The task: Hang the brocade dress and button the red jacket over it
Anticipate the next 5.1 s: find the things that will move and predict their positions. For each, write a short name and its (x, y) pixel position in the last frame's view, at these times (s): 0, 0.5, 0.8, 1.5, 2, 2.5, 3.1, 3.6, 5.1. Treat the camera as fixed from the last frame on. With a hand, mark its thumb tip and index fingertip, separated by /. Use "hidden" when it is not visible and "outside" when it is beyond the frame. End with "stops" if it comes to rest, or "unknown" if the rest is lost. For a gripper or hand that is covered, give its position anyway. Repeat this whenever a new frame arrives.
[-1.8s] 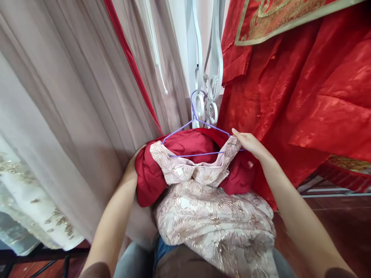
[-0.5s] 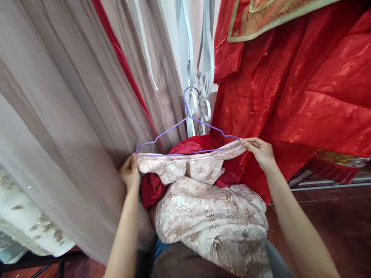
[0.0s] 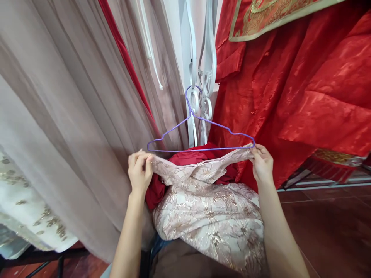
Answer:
short red velvet jacket: (194, 155) (194, 155) (194, 155) (194, 155) (194, 155) (194, 155) (194, 155) (194, 155) (153, 182)
left hand: (150, 158)/(153, 158) (166, 137)/(167, 140) (164, 136)/(165, 140) (164, 137)/(164, 140) (163, 137)/(163, 139) (162, 137)/(162, 139) (165, 139)/(165, 141) (129, 150)/(134, 151) (164, 160)/(164, 158)
right hand: (250, 147)/(251, 147) (249, 142)/(250, 143) (251, 143)/(252, 143) (252, 143)/(253, 144) (250, 142)/(252, 143) (253, 144)/(254, 145) (219, 133)/(219, 131) (219, 133)/(217, 133) (217, 160)/(220, 162)

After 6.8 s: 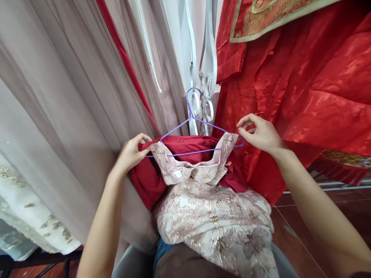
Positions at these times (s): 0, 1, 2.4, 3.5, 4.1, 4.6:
short red velvet jacket: (190, 150) (187, 152) (191, 166) (192, 161) stops
left hand: (154, 146)/(150, 143) (155, 144)/(154, 141) (186, 168)/(180, 162) (189, 157)/(188, 156) (189, 159)/(189, 156) (194, 158)/(193, 156)

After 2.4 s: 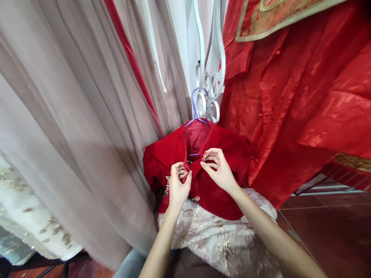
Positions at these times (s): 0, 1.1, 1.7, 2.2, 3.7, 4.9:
left hand: (190, 171)/(184, 164) (193, 160)/(192, 158) (193, 162)/(193, 158) (198, 160)/(197, 159) (198, 158)/(198, 161) (186, 183)/(195, 180)
right hand: (202, 162)/(208, 154) (201, 156)/(203, 156) (201, 157)/(197, 155) (204, 157)/(198, 155) (205, 156)/(198, 151) (205, 187)/(204, 181)

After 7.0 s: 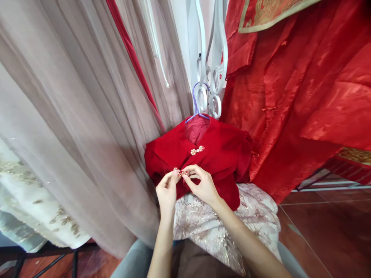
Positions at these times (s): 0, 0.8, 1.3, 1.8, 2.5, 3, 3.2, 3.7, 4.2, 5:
left hand: (177, 172)/(178, 171) (182, 176)/(180, 175) (194, 187)/(189, 186) (174, 183)/(173, 183) (174, 185)/(175, 181) (178, 187)/(179, 182) (177, 187)/(177, 185) (180, 190)/(179, 189) (181, 191)/(180, 187) (154, 184)/(157, 184)
right hand: (186, 177)/(183, 173) (184, 173)/(184, 170) (198, 195)/(198, 189) (197, 203)/(200, 196) (192, 194)/(183, 184) (191, 194)/(186, 179) (191, 191)/(185, 186) (184, 190)/(181, 189) (185, 187)/(181, 187) (206, 176)/(205, 174)

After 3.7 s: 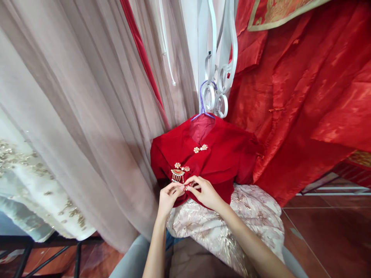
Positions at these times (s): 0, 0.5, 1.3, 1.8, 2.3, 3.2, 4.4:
left hand: (184, 188)/(183, 187) (185, 189)/(184, 185) (159, 181)/(161, 181) (181, 185)/(181, 184) (189, 191)/(186, 192) (185, 166)/(185, 165) (205, 150)/(207, 150)
right hand: (188, 188)/(185, 187) (189, 185)/(185, 185) (211, 175)/(209, 173) (201, 183)/(199, 181) (192, 190)/(194, 187) (193, 192)/(196, 188) (201, 192)/(203, 187)

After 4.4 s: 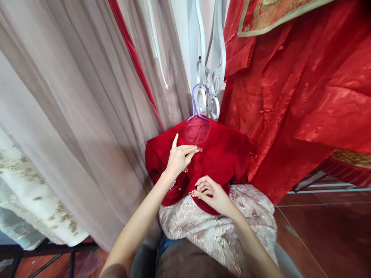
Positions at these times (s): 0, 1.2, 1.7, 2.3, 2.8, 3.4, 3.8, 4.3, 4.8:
pale pink brocade dress: (212, 226) (212, 226) (212, 226) (205, 205) (210, 207) (213, 204) (213, 209) stops
short red velvet jacket: (199, 161) (198, 146) (194, 145) (200, 149) (203, 155) stops
purple wire hanger: (197, 115) (197, 115) (197, 124) stops
left hand: (198, 151)/(201, 151) (170, 156)/(153, 141) (155, 151)/(155, 137) (171, 172)/(171, 170) (152, 141)/(156, 139) (144, 161)/(144, 160) (148, 170)/(150, 170) (175, 139)/(175, 142) (171, 137)/(171, 140)
right hand: (195, 193)/(197, 187) (219, 148)/(227, 143) (231, 133)/(234, 142) (232, 132)/(237, 141) (234, 137)/(234, 133) (251, 146)/(252, 146) (261, 163)/(262, 163) (264, 150)/(267, 151) (266, 147)/(269, 147)

